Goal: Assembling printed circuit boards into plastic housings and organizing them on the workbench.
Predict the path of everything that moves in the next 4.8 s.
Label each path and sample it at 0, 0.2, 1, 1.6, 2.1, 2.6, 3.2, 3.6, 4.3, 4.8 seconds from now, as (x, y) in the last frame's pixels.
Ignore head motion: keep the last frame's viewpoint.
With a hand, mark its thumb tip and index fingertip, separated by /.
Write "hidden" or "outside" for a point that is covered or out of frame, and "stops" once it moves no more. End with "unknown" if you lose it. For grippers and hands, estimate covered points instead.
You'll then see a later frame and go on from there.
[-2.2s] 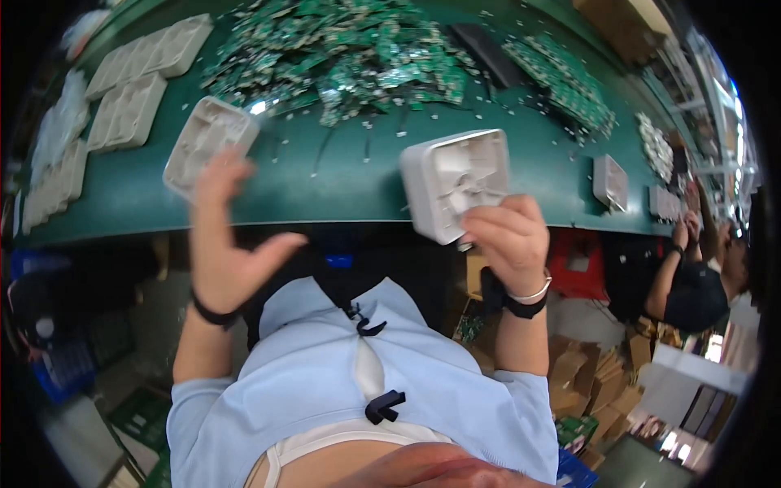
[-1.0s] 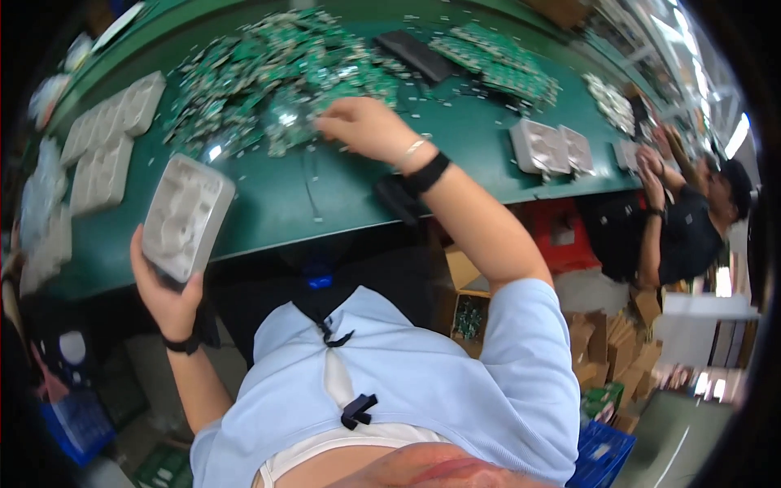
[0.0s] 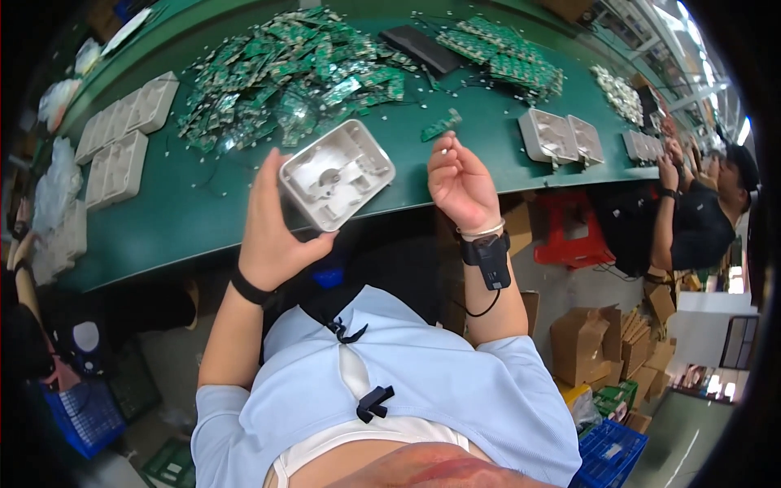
white plastic housing: (337, 174) (342, 174) (345, 173) (342, 172) (343, 170) (344, 168) (490, 138) (528, 145) (533, 139) (533, 139)
white plastic housing: (124, 165) (124, 165) (124, 165) (124, 165) (124, 165) (124, 165) (124, 165) (124, 165) (128, 168) (190, 224)
white plastic housing: (98, 176) (98, 176) (98, 176) (98, 176) (98, 176) (98, 176) (98, 176) (98, 176) (100, 177) (145, 217)
green circuit board with cable: (439, 127) (442, 133) (395, 156) (380, 154) (358, 221) (359, 224) (502, 176) hidden hidden hidden
left hand: (323, 230)/(285, 153) (329, 229)/(291, 150) (347, 233)/(313, 150) (332, 232)/(304, 146) (326, 231)/(295, 149) (332, 232)/(296, 151) (290, 236)/(247, 159) (149, 213)/(106, 200) (137, 185)/(109, 190) (212, 258)/(172, 245)
right hand: (456, 142)/(452, 137) (435, 156)/(429, 150) (358, 194)/(352, 187) (399, 175)/(396, 159) (373, 231)/(367, 220) (378, 220)/(359, 209) (516, 175)/(505, 164) (554, 176)/(546, 165) (459, 175)/(458, 158) (396, 165)/(399, 157)

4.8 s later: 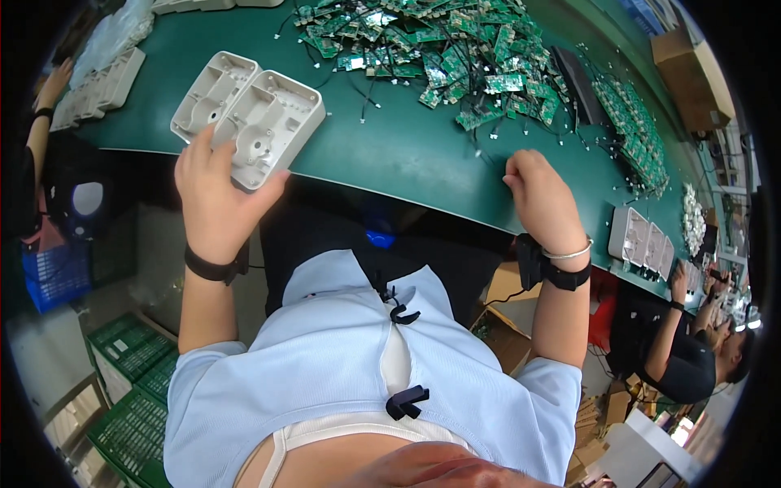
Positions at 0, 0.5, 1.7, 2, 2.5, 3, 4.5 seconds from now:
white plastic housing: (269, 128) (312, 127) (425, 164) (414, 161) (404, 153) (398, 150) (602, 213)
green circuit board with cable: (481, 117) (543, 137) (482, 163) (487, 153) (424, 203) (416, 208) hidden
left hand: (272, 174)/(232, 140) (306, 182)/(274, 130) (401, 212)/(384, 110) (386, 208)/(370, 107) (384, 205)/(355, 104) (380, 208)/(345, 104) (213, 143)/(165, 100)
right hand: (508, 180)/(514, 174) (562, 175)/(559, 162) (416, 191)/(417, 179) (461, 184)/(468, 174) (436, 225)/(431, 215) (398, 221)/(403, 205) (575, 209)/(579, 191)

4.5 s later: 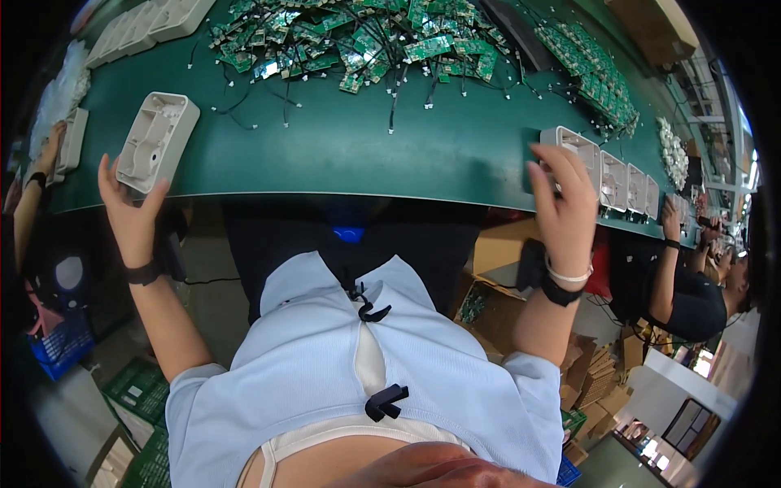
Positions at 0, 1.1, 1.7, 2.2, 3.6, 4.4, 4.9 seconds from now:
white plastic housing: (156, 142) (318, 150) (336, 151) (331, 159) (340, 144) (392, 158) (514, 162)
green circuit board with cable: hidden (476, 121) (384, 111) (373, 113) (327, 216) (372, 226) (507, 208)
left hand: (162, 182)/(111, 153) (307, 217)/(250, 114) (329, 220)/(281, 118) (338, 220)/(288, 121) (328, 217)/(283, 118) (219, 112)/(208, 56) (177, 23)/(159, 13)
right hand: (537, 165)/(538, 145) (498, 120)/(485, 108) (374, 164)/(370, 149) (354, 174)/(353, 161) (361, 216)/(357, 203) (417, 214)/(398, 202) (513, 208)/(507, 196)

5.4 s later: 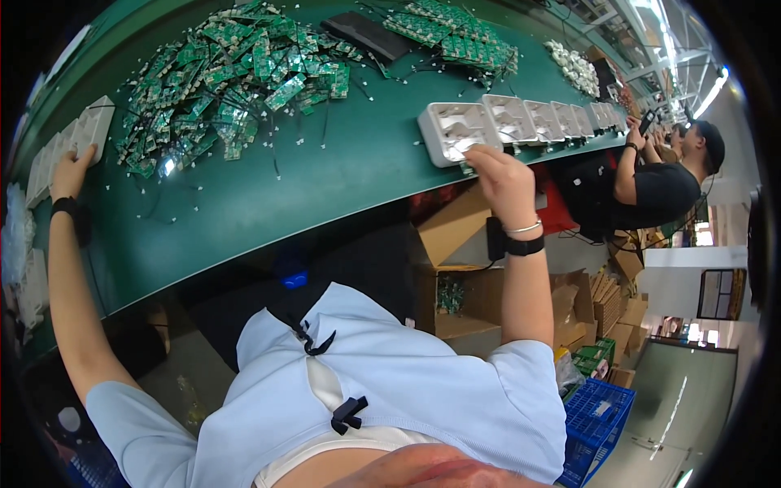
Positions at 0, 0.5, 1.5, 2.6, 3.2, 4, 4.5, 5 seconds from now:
white plastic housing: (459, 132) (480, 130) stops
white plastic housing: (93, 129) (101, 234) (174, 229) (241, 216) (245, 209) (248, 209) (423, 139) (410, 143)
white plastic housing: (70, 142) (69, 238) (112, 248) stops
green circuit board with cable: hidden hidden (329, 121) (285, 165) (289, 219) (283, 257) (444, 183) hidden
left hand: (91, 149)/(72, 153) (100, 278)/(79, 267) (193, 282)/(157, 256) (267, 266)/(199, 192) (263, 268)/(205, 189) (272, 268)/(204, 197) (119, 292)/(64, 282) (133, 281)/(83, 271)
right hand: (477, 164)/(471, 155) (448, 146)/(446, 131) (372, 110)/(362, 105) (293, 214)/(285, 209) (310, 228)/(294, 226) (292, 244)/(272, 236) (454, 179)/(441, 171) (389, 164)/(385, 128)

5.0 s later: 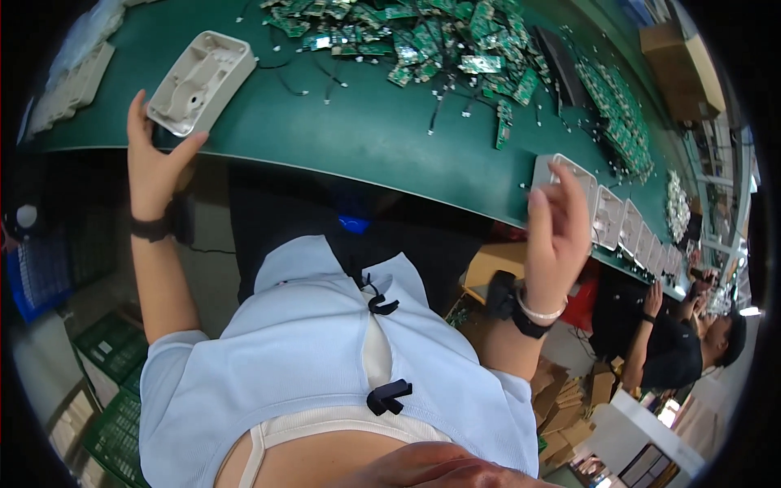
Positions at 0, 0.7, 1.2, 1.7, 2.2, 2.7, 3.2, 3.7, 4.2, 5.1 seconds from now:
white plastic housing: (200, 84) (350, 133) (371, 135) (378, 137) (381, 139) (375, 138) (362, 138) (359, 141) (355, 137) (492, 169)
green circuit board with cable: (503, 123) (496, 127) (511, 145) (442, 107) (426, 112) (423, 112) (398, 163) (378, 205) (358, 207) (479, 215)
left hand: (197, 132)/(146, 92) (333, 207)/(284, 102) (346, 197)/(316, 93) (357, 203)/(338, 97) (362, 210)/(339, 102) (350, 205)/(326, 97) (335, 197)/(311, 99) (340, 214)/(309, 105) (324, 202)/(286, 96) outside
right hand: (533, 196)/(550, 165) (539, 166)/(529, 153) (510, 161)/(506, 145) (393, 158)/(397, 148) (380, 164)/(384, 154) (426, 132)/(437, 112) (408, 172)/(411, 160) (383, 223)/(386, 212) (360, 205)/(358, 189) (477, 214)/(484, 207)

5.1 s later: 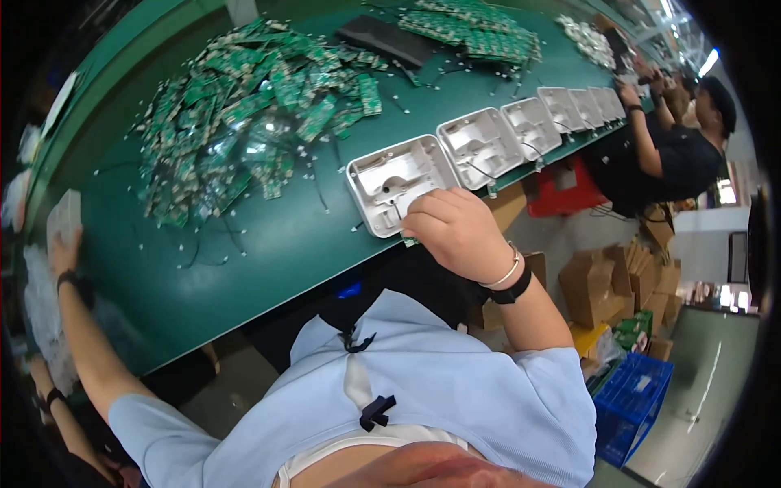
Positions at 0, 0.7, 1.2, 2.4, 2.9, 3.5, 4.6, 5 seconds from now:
white plastic housing: (402, 184) (447, 159) (447, 153) (447, 153) hidden hidden hidden hidden
white plastic housing: (70, 216) (100, 264) (208, 305) (235, 295) (235, 323) (235, 323) (235, 320) (242, 310)
white plastic housing: (55, 227) (78, 269) (157, 291) (167, 282) stops
green circuit board with cable: (410, 240) (460, 206) (466, 196) (466, 196) hidden hidden hidden hidden
green circuit board with cable: hidden hidden hidden (342, 111) (324, 181) (300, 222) (307, 300) (316, 308)
left hand: (77, 231)/(56, 231) (102, 297)/(82, 297) (235, 338)/(193, 331) (268, 317)/(220, 298) (284, 308)/(207, 281) (297, 307)/(210, 275) (294, 307)/(207, 278) (300, 314)/(215, 267)
right hand: (415, 233)/(413, 225) (460, 200)/(461, 192) (461, 124)/(455, 110) (379, 57)/(357, 55) (302, 260)/(292, 248) (289, 285)/(282, 283) (320, 290)/(304, 287) (330, 308)/(321, 305)

